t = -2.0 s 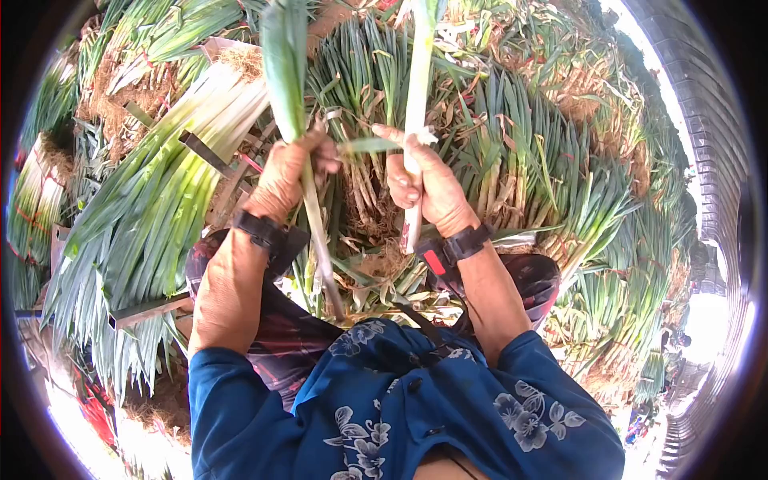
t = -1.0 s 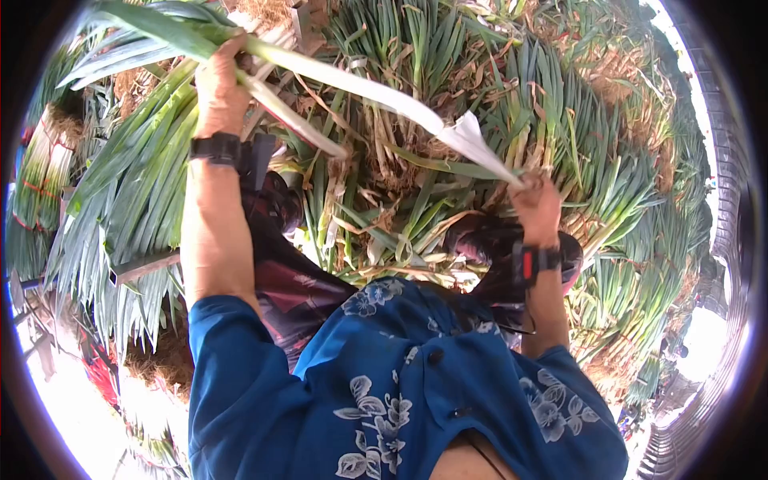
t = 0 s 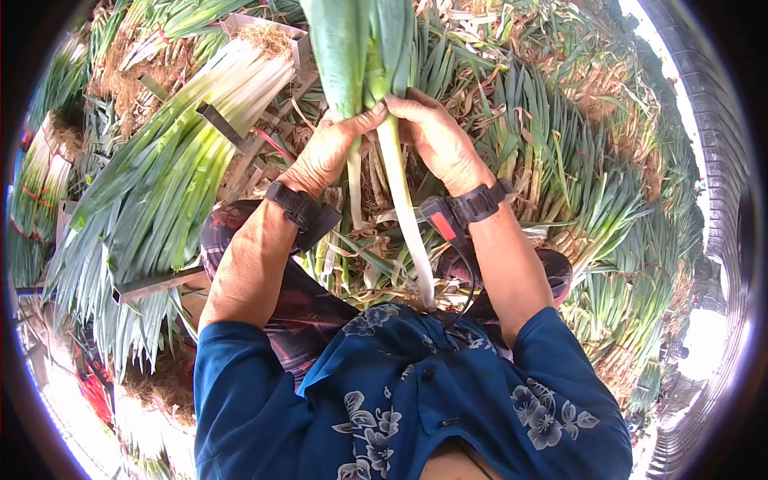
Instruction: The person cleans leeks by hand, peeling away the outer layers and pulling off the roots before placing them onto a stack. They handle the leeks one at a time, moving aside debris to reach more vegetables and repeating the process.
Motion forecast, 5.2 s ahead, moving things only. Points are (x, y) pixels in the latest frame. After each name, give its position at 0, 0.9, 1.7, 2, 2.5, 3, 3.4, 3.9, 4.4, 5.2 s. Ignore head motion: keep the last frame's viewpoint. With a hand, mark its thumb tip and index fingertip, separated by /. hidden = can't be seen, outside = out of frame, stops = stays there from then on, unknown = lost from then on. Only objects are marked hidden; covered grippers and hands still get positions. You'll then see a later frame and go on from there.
leek with thick dark green leaves: (350, 126) (355, 153) (273, 119) (244, 115) (326, 125) (330, 118) (341, 131) (339, 138) (308, 138) (251, 112)
leek with long white stalk: (386, 126) (393, 153) (313, 116) (287, 111) (358, 121) (368, 122) (376, 140) (365, 153) (338, 141) (296, 114)
left hand: (385, 104)/(385, 108) (392, 118)/(392, 118) (261, 63)/(261, 68) (238, 80)/(233, 73) (350, 83)/(348, 90) (351, 80)/(353, 84) (375, 99)/(372, 93) (370, 102)/(368, 94) (314, 81)/(313, 83) (234, 69)/(233, 66)
right hand: (396, 95)/(381, 97) (412, 131)/(406, 125) (498, 206)/(499, 199) (514, 201)/(508, 202) (372, 158)/(371, 155) (398, 168)/(371, 170) (383, 134)/(375, 114) (371, 150)/(374, 139) (471, 171)/(467, 168) (468, 209)/(472, 195)

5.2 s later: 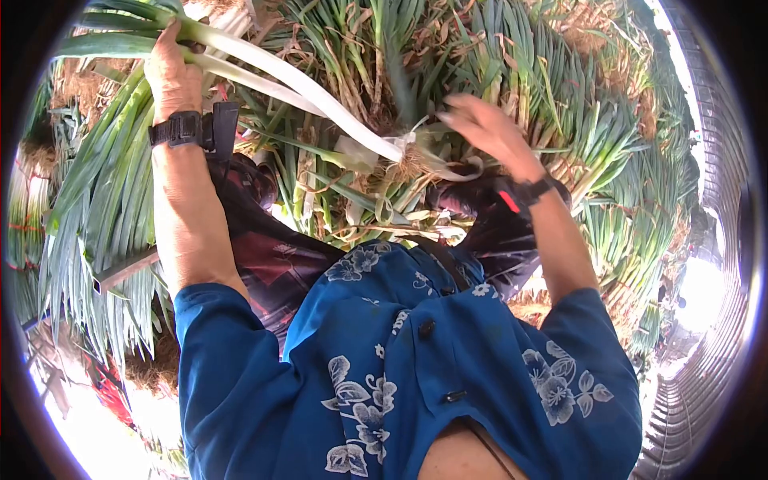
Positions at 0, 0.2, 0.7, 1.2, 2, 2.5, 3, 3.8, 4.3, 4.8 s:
leek with thick dark green leaves: (198, 60) (200, 55) (200, 65) (180, 42) (258, 23) (272, 29) (276, 23) (321, 82) (278, 38) (282, 49)
leek with long white stalk: (246, 52) (250, 52) (242, 72) (230, 37) (304, 3) (303, 13) (317, 5) outside (312, 15) (317, 34)
left hand: (174, 23)/(174, 22) (176, 22)/(178, 19) (176, 39)/(177, 34) (164, 18)/(174, 16) outside (279, 7)/(280, 0) outside (340, 56)/(352, 62) outside (307, 6)/outside
right hand: (448, 125)/(451, 112) (372, 143)/(363, 149) (439, 174)/(423, 187) (556, 246)/(541, 256) (385, 100)/(392, 95) (391, 108)/(395, 89) (389, 116)/(360, 112) (386, 26)/(335, 42) (358, 57)/(335, 71) (364, 51)/(345, 55)

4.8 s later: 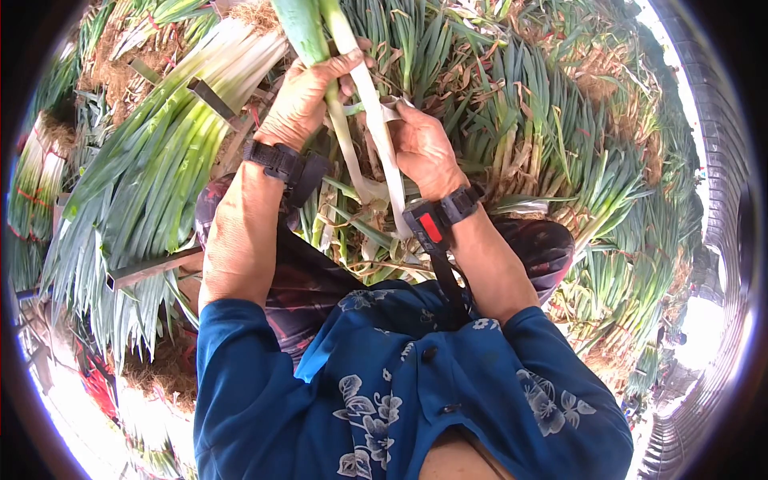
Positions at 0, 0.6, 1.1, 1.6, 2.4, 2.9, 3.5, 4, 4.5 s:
leek with thick dark green leaves: (331, 94) (239, 74) (243, 87) (236, 79) (304, 95) (293, 92) (294, 70) (74, 129) (149, 102)
leek with long white stalk: (364, 84) (297, 60) (314, 70) (289, 58) (595, 155) (612, 220) (597, 226) stops
left hand: (359, 56)/(365, 46) (244, 33)/(250, 21) (234, 52)/(230, 47) (228, 35)/(226, 38) (287, 26)/(289, 35) (281, 41)/(292, 46) (276, 34)/(297, 42) (61, 123)/(76, 119) (142, 83)/(155, 85)
right hand: (402, 103)/(384, 105) (481, 140)/(474, 139) (545, 151)/(541, 148) (467, 197)/(466, 187) (599, 205)/(586, 199) (600, 228)/(599, 225) (420, 177)/(424, 160) (432, 175)/(433, 181) (428, 205)/(426, 209)

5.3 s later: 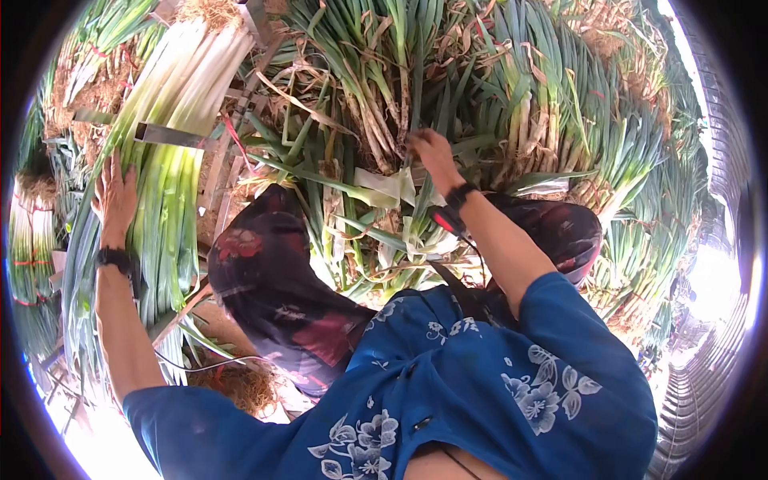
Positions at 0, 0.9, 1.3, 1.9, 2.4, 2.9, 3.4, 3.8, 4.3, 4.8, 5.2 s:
slender leek with light green leaves: (406, 120) (466, 97) (512, 96) (421, 101) (408, 133) (397, 122) (279, 100) (388, 88) (397, 113) (406, 127) (414, 121)
left hand: (130, 171)/(113, 151) (83, 163)/(93, 139) (498, 93)/(441, 74) (439, 54)/(432, 43) (435, 79)/(433, 65) (412, 86)/(413, 68) (251, 37)/(268, 25) (364, 55)/(372, 25) (379, 53)/(384, 42) (413, 84)/(409, 61) (406, 78)/(418, 62)
right hand: (413, 138)/(409, 136) (476, 128)/(455, 119) (519, 210)/(495, 179) (425, 118)/(406, 107) (418, 129)/(384, 117) (408, 132)/(378, 123) (441, 227)/(446, 224) (430, 123)/(407, 111) (413, 115)/(393, 109) (412, 112)/(396, 110) (434, 119)/(402, 116)

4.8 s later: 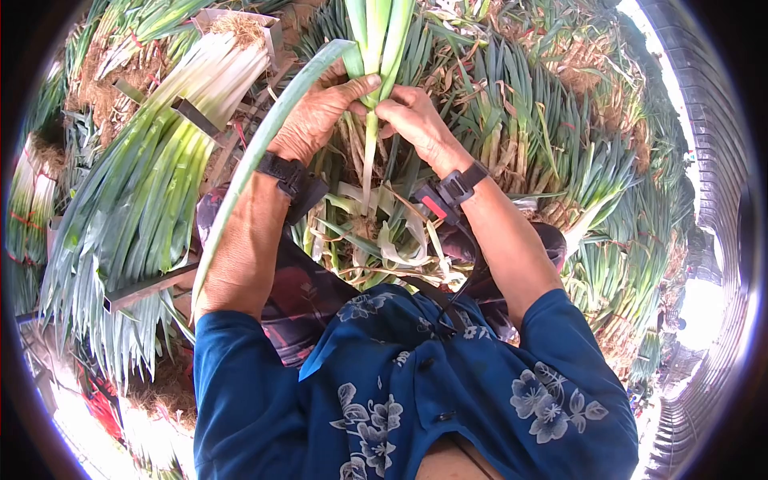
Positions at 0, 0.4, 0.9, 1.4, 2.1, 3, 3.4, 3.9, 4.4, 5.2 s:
slender leek with light green leaves: (372, 114) (374, 102) (294, 72) (343, 78) (351, 88) (354, 113) (318, 89) (355, 80) (363, 89) (308, 108)
left hand: (374, 79)/(375, 68) (367, 70)/(377, 63) (269, 37)/(271, 31) (342, 56)/(330, 41) (351, 61)/(359, 63) (349, 64)/(359, 72) (307, 46)/(312, 49) (348, 57)/(356, 54) (360, 54)/(372, 61) (289, 29)/(314, 47)
right hand: (377, 106)/(368, 107) (388, 103)/(369, 104) (415, 238)/(423, 231) (356, 112)/(352, 104) (363, 96)/(360, 90) (377, 123)/(377, 110) (404, 158)/(397, 160) (378, 125)/(376, 132) (379, 132)/(367, 138) (408, 134)/(394, 135)

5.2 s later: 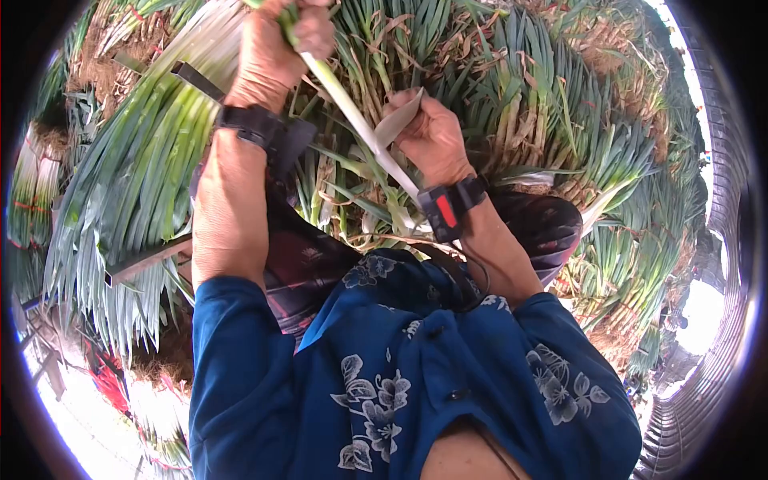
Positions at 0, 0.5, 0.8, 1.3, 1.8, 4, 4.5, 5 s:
slender leek with light green leaves: (314, 62) (273, 73) (230, 65) (263, 60) (311, 59) (282, 61) (295, 43) (312, 43)
unpeeled leek with dry leaves: hidden hidden hidden hidden hidden hidden (383, 69) (400, 71)
left hand: outside (237, 1)/(266, 13) (171, 17)/(193, 20) (200, 12)/(213, 19) outside/(281, 3) (260, 0)/(270, 4) outside outside/(329, 3)
right hand: (424, 95)/(409, 95) (442, 138)/(444, 140) (476, 162)/(477, 159) (418, 139)/(419, 130) (435, 156)/(435, 146) (456, 202)/(451, 188) (390, 93)/(394, 92) (411, 86)/(411, 92)

